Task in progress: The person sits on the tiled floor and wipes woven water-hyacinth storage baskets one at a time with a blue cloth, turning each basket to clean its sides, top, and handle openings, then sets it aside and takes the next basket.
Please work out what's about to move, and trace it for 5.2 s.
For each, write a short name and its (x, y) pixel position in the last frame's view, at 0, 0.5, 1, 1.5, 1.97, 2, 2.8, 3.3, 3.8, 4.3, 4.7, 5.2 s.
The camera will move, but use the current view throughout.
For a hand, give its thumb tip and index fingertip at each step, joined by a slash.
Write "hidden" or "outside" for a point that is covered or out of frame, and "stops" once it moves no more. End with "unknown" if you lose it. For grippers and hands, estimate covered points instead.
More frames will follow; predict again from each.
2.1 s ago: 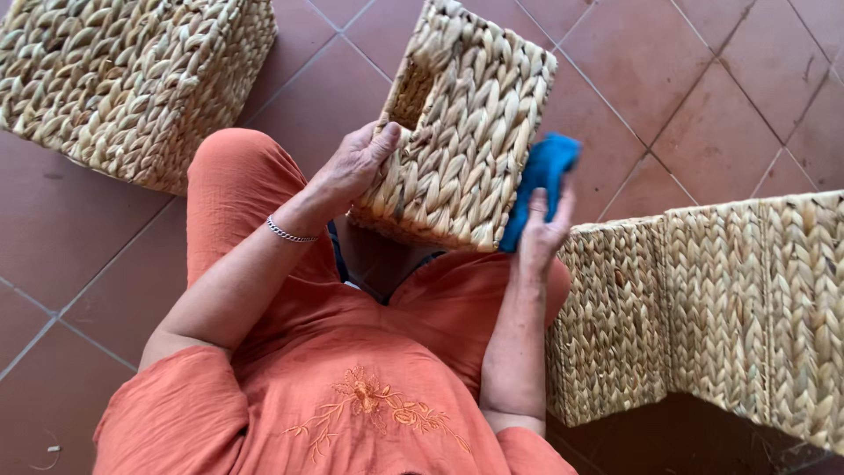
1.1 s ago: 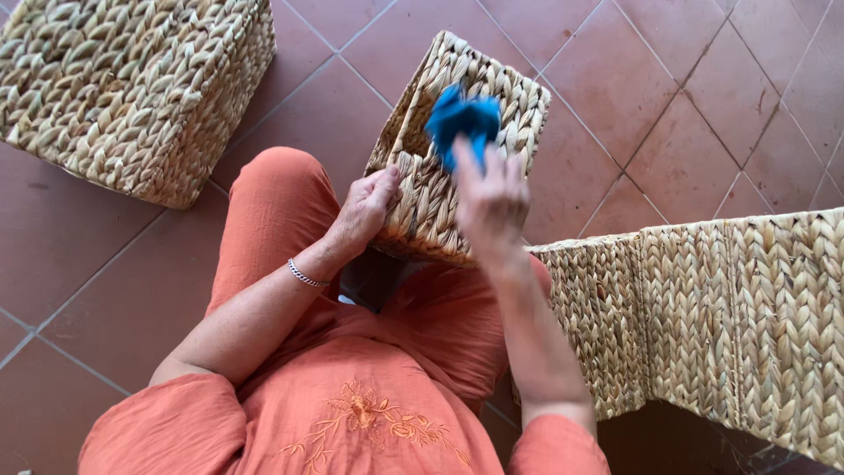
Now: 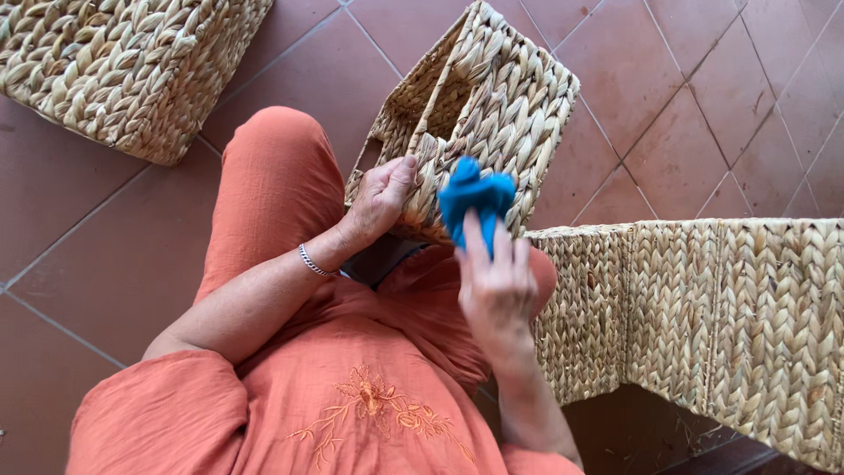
small woven basket with handle openings: (468, 125) (461, 135) (474, 130) (465, 136) (472, 138) (473, 138) (486, 130) (465, 166) (440, 135) (435, 128) (437, 141) (442, 132)
blue cloth: (475, 201) (542, 58) (480, 215) (528, 75) (471, 231) (471, 231) (587, 153) (528, 187) (496, 171) (450, 171) (461, 74) (413, 150)
left hand: (411, 160)/(413, 183) (397, 161)/(406, 178) (404, 160)/(409, 181) (389, 162)/(395, 176) (394, 161)/(395, 187) (394, 161)/(395, 187) (409, 171)/(407, 168) (456, 55)/(464, 88) (395, 157)/(377, 133) (348, 150)/(354, 180) (351, 172)/(350, 200) (352, 169)/(359, 182)
right hand: (463, 251)/(473, 213) (529, 81)/(550, 42) (466, 262)/(474, 229) (529, 73)/(544, 49) (460, 267)/(468, 239) (460, 273)/(468, 245) (592, 155)/(597, 134) (535, 191)/(543, 174) (490, 180)/(508, 163) (437, 210)/(446, 186) (465, 88)/(457, 64) (426, 177)/(408, 159)

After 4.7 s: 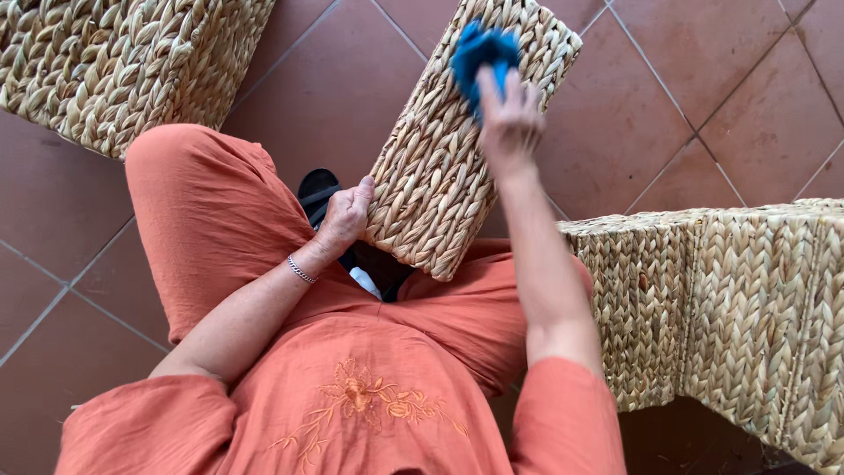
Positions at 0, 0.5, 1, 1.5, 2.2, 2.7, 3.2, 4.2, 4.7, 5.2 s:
small woven basket with handle openings: (464, 136) (469, 125) (464, 137) (470, 132) (474, 104) (470, 104) (467, 105) (458, 151) (490, 143) (470, 166)
blue cloth: (483, 59) (431, 152) (510, 68) (455, 170) (415, 209) (412, 200) (408, 197) (534, 26) (400, 259) (498, 76)
left hand: (371, 176)/(374, 205) (372, 174)/(382, 185) (365, 173)/(380, 192) (362, 164)/(389, 180) (388, 142)/(394, 158) (383, 132)/(389, 154) (379, 126)/(387, 141) (377, 207)/(382, 229) (381, 221)/(386, 245) (380, 212)/(383, 236)
right hand: (488, 75)/(477, 49) (447, 181)/(426, 162) (512, 97)/(509, 57) (450, 199)/(445, 170) (418, 245)/(412, 220) (416, 235)/(409, 208) (409, 234)/(401, 206) (529, 33)/outside (416, 278)/(402, 261) (505, 76)/(503, 56)

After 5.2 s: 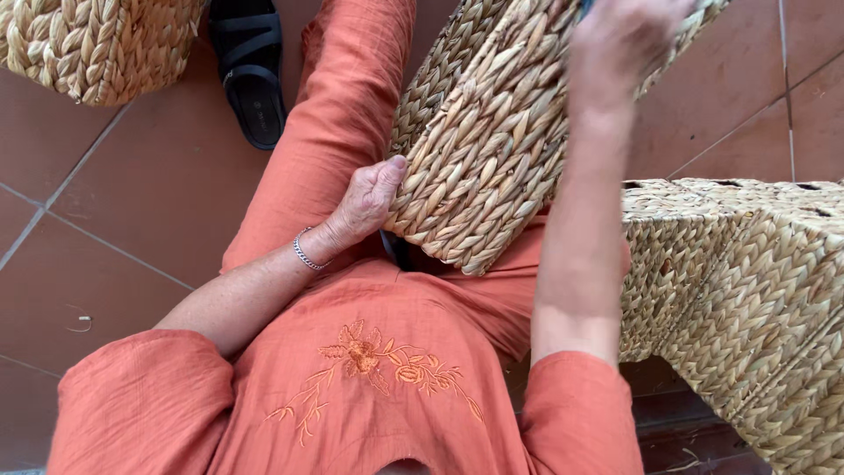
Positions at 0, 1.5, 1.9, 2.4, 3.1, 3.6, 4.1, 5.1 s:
small woven basket with handle openings: (514, 119) (521, 91) (532, 77) stops
blue cloth: (587, 7) (498, 212) (500, 208) (496, 204) (496, 206) (496, 206) (499, 206) (489, 183)
left hand: (398, 162)/(399, 188) (394, 128)/(399, 127) (391, 126)/(394, 124) (392, 120)/(392, 125) (398, 127)/(387, 130) (395, 130)/(397, 132) (398, 130)/(404, 133) (404, 130)/(421, 139)
right hand: (597, 7)/outside (477, 241)/(496, 223) (476, 238)/(496, 220) (472, 234)/(491, 217) (472, 236)/(492, 220) (469, 238)/(491, 220) (472, 237)/(495, 220) (490, 212)/(486, 192)

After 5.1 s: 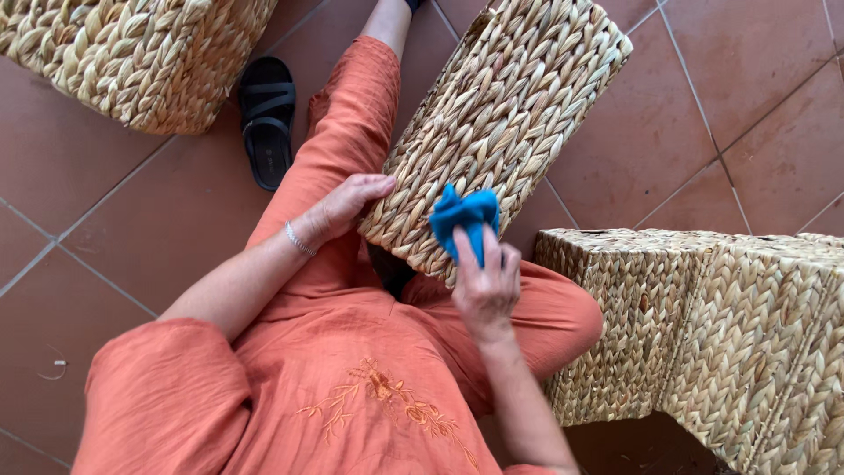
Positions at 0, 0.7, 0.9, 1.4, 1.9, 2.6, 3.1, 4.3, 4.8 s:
small woven basket with handle openings: (494, 132) (482, 137) (486, 126) (480, 127) (480, 118) (478, 100) (484, 93) (499, 79) (491, 127)
blue cloth: (464, 219) (536, 95) (454, 228) (553, 76) (533, 62) outside (436, 126) (429, 175) (581, 26)
left hand: (391, 180)/(406, 190) (385, 186)/(385, 200) (390, 177)/(390, 193) (390, 175)/(386, 190) (398, 140)/(396, 157) (396, 125)/(393, 141) (398, 124)/(396, 137) (401, 126)/(396, 136) (391, 174)/(388, 189)
right hand: (468, 247)/(462, 224) (528, 135)/(531, 100) (448, 262)/(449, 235) (535, 115)/(549, 74) (513, 107)/(527, 64) outside (451, 158)/(435, 131) (452, 187)/(431, 158) (559, 81)/(571, 34)

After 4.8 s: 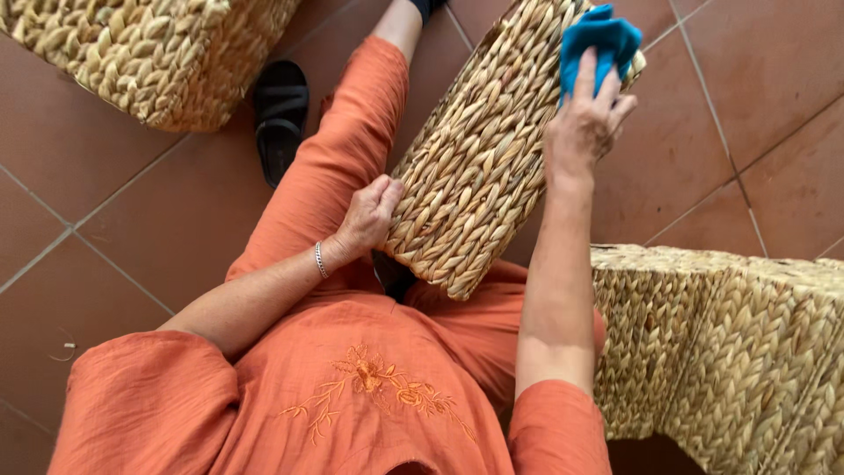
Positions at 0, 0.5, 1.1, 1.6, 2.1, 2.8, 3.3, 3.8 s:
small woven basket with handle openings: (501, 142) (495, 158) (488, 165) (483, 180) (367, 112) (371, 107) (382, 81) (386, 72)
blue cloth: (597, 47) (452, 262) (531, 220) (613, 224) (454, 118) (388, 136) (530, 149) (478, 12)
left hand: (400, 184)/(396, 198) (391, 187)/(392, 202) (386, 205)/(386, 220) (373, 125)/(399, 124) outside (229, 133)/(264, 125) (241, 60)/(270, 65) (238, 79)/(266, 78)
right hand: (572, 100)/(587, 54) (464, 292)/(454, 267) (523, 227)/(545, 209) (573, 263)/(618, 235) (456, 166)/(467, 124) (412, 187)/(417, 147) (511, 152)/(540, 123) (478, 63)/(494, 8)

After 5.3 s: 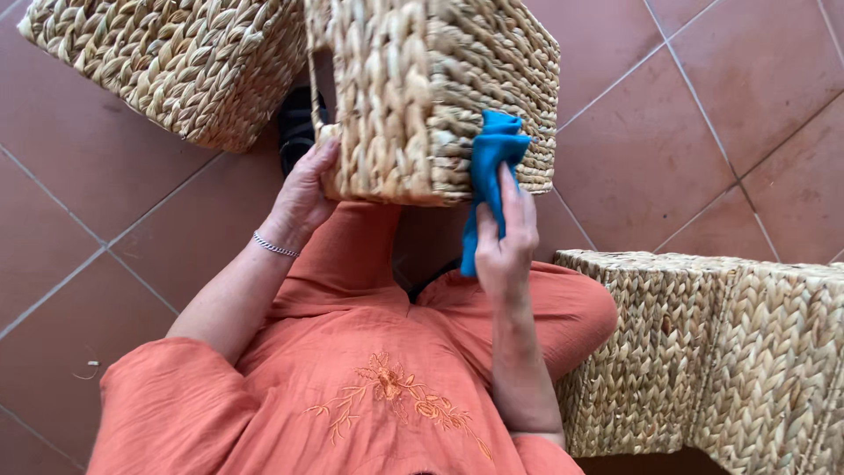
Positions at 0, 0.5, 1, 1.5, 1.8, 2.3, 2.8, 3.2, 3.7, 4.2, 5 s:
small woven basket with handle openings: (433, 95) (536, 90) (575, 144) (570, 138) (567, 143) (561, 140) (555, 149) (549, 154) (547, 146) (553, 145) (554, 141)
blue cloth: (493, 172) (620, 217) (587, 152) (573, 183) (582, 197) (622, 133) (632, 110) (606, 150) (627, 120) (569, 215) (588, 150)
left hand: (333, 141)/(352, 128) (463, 117)/(477, 119) (504, 179)/(507, 182) (506, 164)/(513, 181) (518, 175)/(531, 191) (499, 171)/(499, 176) (485, 176)/(488, 184) (473, 179)/(479, 186) (475, 163)/(476, 161) (475, 155)/(480, 157) (486, 148)/(493, 153)
right hand: (490, 206)/(511, 170) (609, 230)/(650, 206) (576, 192)/(598, 153) (562, 228)/(574, 186) (583, 229)/(589, 192) (592, 181)/(618, 138) (613, 148)/(639, 106) (579, 191)/(600, 150) (600, 156)/(627, 115) (551, 254)/(567, 216) (565, 191)/(584, 151)

